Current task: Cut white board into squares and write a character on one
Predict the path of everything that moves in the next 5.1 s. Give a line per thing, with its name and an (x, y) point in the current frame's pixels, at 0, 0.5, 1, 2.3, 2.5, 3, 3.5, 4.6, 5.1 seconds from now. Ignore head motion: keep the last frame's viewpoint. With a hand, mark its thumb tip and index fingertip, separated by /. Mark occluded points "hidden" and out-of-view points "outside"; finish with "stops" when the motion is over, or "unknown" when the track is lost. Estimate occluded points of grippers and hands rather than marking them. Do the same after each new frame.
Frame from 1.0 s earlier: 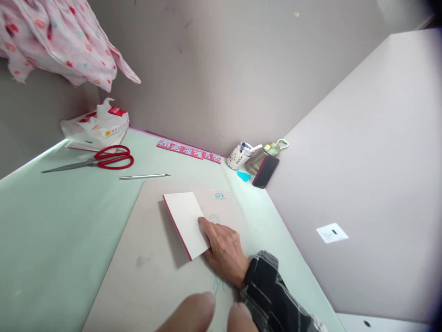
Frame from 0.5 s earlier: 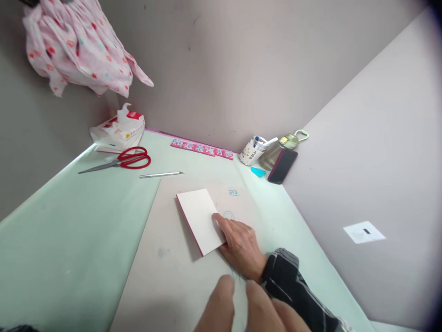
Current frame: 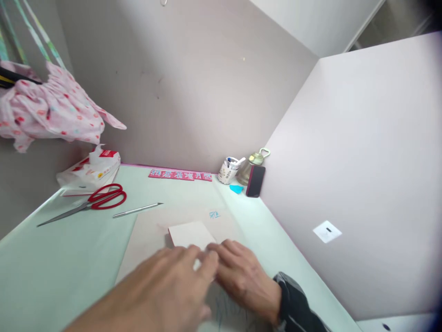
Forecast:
white board with pink edge: (194, 242) (195, 256) stops
white marker with purple band: (238, 163) (238, 163) hidden (259, 222) (247, 233) (237, 233) (232, 234) (248, 240) (250, 239)
white cap of purple marker: hidden hidden hidden (173, 227) (204, 237) (222, 255) (216, 243) (210, 232) (211, 235)
left hand: (192, 293)/(212, 266) (170, 268)/(179, 239) unknown
right hand: (210, 279)/(203, 265) (235, 168)/(236, 166) unknown

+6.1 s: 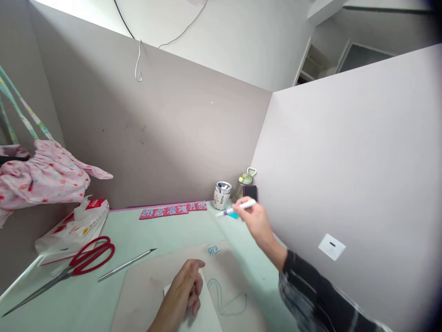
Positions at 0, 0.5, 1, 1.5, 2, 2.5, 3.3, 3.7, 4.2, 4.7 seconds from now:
white marker with purple band: (237, 207) (226, 184) (220, 181) (220, 181) (220, 181) (220, 181) (220, 181) hidden hidden hidden
white marker with blue band: hidden hidden hidden hidden hidden (226, 177) (225, 177) (219, 257) (250, 325) (226, 280)
white cap of blue marker: hidden hidden hidden hidden hidden hidden hidden (205, 282) outside (146, 321)
left hand: (197, 260)/(204, 267) (205, 264)/(208, 270) (205, 267)/(208, 272) (206, 266)/(209, 274) (205, 267)/(209, 275) (205, 268)/(209, 275) (207, 268)/(209, 276) (215, 278)/(216, 277) outside (172, 307)/(170, 298)
right hand: (231, 203)/(236, 209) (224, 182)/(226, 180) (220, 188)/(221, 186) (222, 188)/(223, 187) (220, 187)/(221, 186) (228, 171)/(231, 170) (225, 168)/(227, 169) (225, 233)/(225, 244) (221, 316)/outside (211, 274)/(208, 279)

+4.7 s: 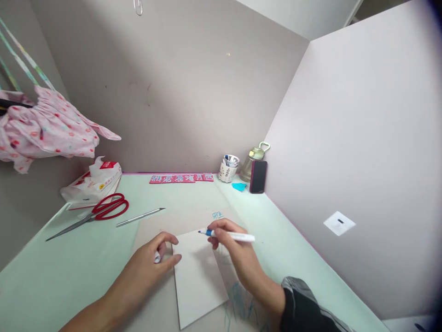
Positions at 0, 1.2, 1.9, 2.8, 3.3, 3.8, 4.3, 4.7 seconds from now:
white marker with blue band: (228, 236) (210, 243) (214, 260) (216, 256) (229, 249) (226, 248) (222, 251) (222, 251)
silver craft knife: (141, 217) (155, 232) (196, 259) (198, 260) (196, 260) (195, 260) (194, 260) (193, 254)
left hand: (179, 251)/(177, 245) (157, 229)/(149, 241) (190, 259)/(200, 248) (192, 263)/(199, 247) (191, 271)/(197, 255) (190, 275)/(197, 258) (190, 281)/(196, 256) (188, 274)/(194, 250)
right hand: (215, 229)/(211, 233) (200, 240)/(195, 238) (205, 271)/(197, 259) (210, 266)/(200, 255) (219, 247)/(211, 237) (216, 246)/(208, 241) stops

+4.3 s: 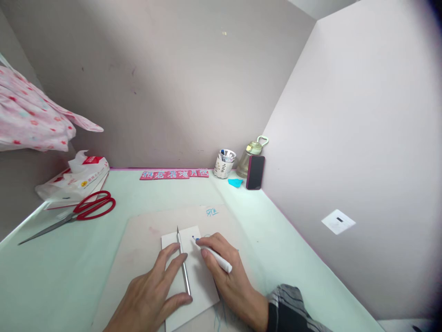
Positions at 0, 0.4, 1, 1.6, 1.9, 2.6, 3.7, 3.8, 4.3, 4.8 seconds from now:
white marker with blue band: (213, 255) (213, 255) (209, 243) (198, 250) (197, 247) (200, 242) (245, 214) (246, 214) (250, 211) (203, 229)
silver craft knife: (184, 263) (182, 256) (184, 255) (179, 251) (184, 248) (187, 240) (225, 210) stops
pink square tile with blue character: (147, 175) (147, 175) (147, 175) (147, 175) (147, 175) (147, 174) (174, 242) stops
left hand: (179, 285)/(186, 259) (177, 278)/(184, 253) (183, 277)/(185, 252) (175, 274)/(186, 257) (175, 280)/(190, 256) (150, 179)/(149, 170) (167, 251)/(172, 236) (168, 251)/(173, 238) (167, 250)/(170, 238) (171, 250)/(175, 238)
right hand: (206, 249)/(196, 246) (206, 249)/(197, 245) (205, 242)/(201, 240) (189, 279)/(186, 268) (188, 276)/(186, 265) (195, 269)/(189, 258) (235, 225)/(237, 219) (236, 223)/(237, 217) (237, 219)/(239, 213) (199, 230)/(194, 221)

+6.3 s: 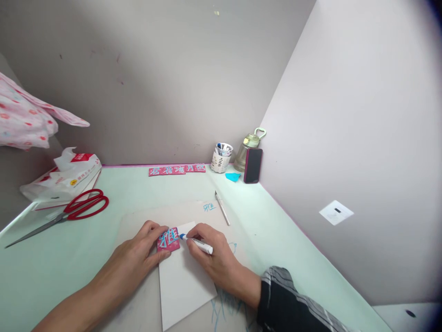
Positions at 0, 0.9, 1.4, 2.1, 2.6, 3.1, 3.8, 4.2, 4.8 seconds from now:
white marker with blue band: (196, 243) (199, 246) (199, 245) (199, 245) (198, 245) (198, 248) (202, 255) (200, 256) (205, 266)
pink square tile with blue character: (168, 240) (168, 242) (170, 247) (170, 248) (170, 247) (170, 248) (171, 254) stops
left hand: (168, 245)/(172, 236) (162, 252)/(167, 228) (161, 257)/(167, 238) (160, 257)/(164, 241) (161, 256)/(168, 240) (164, 255)/(170, 242) (163, 262)/(171, 246) (164, 263)/(172, 247) (166, 265)/(173, 250)
right hand: (191, 241)/(189, 246) (193, 244)/(192, 249) (194, 243)/(192, 249) (193, 243)/(193, 249) (193, 244)/(194, 248) (192, 246)/(192, 250) (195, 253)/(196, 259) (195, 253)/(195, 260) (199, 262)/(200, 271)

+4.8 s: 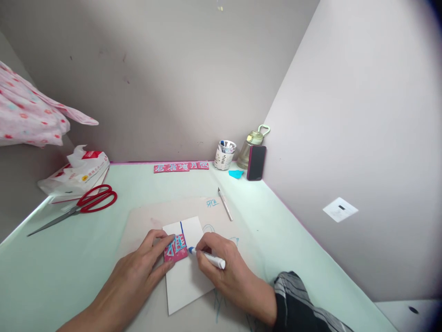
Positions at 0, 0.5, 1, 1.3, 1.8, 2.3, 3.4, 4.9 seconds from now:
white marker with blue band: (207, 257) (207, 257) (206, 258) (209, 265) (210, 263) (211, 274) (213, 285) (218, 305)
pink square tile with blue character: (175, 248) (176, 255) (176, 254) (176, 255) (178, 265) (178, 265) (179, 273) (182, 291)
left hand: (171, 255)/(178, 242) (172, 260)/(179, 248) (172, 262)/(180, 249) (171, 262)/(180, 250) (173, 271)/(183, 257) (174, 271)/(183, 259) (177, 281)/(185, 268) (178, 300)/(185, 289)
right hand: (202, 253)/(203, 261) (200, 253)/(202, 260) (201, 256)/(202, 263) (203, 262)/(204, 269) (203, 260)/(205, 268) (207, 271)/(207, 279) (208, 282)/(210, 289) (210, 302)/(218, 310)

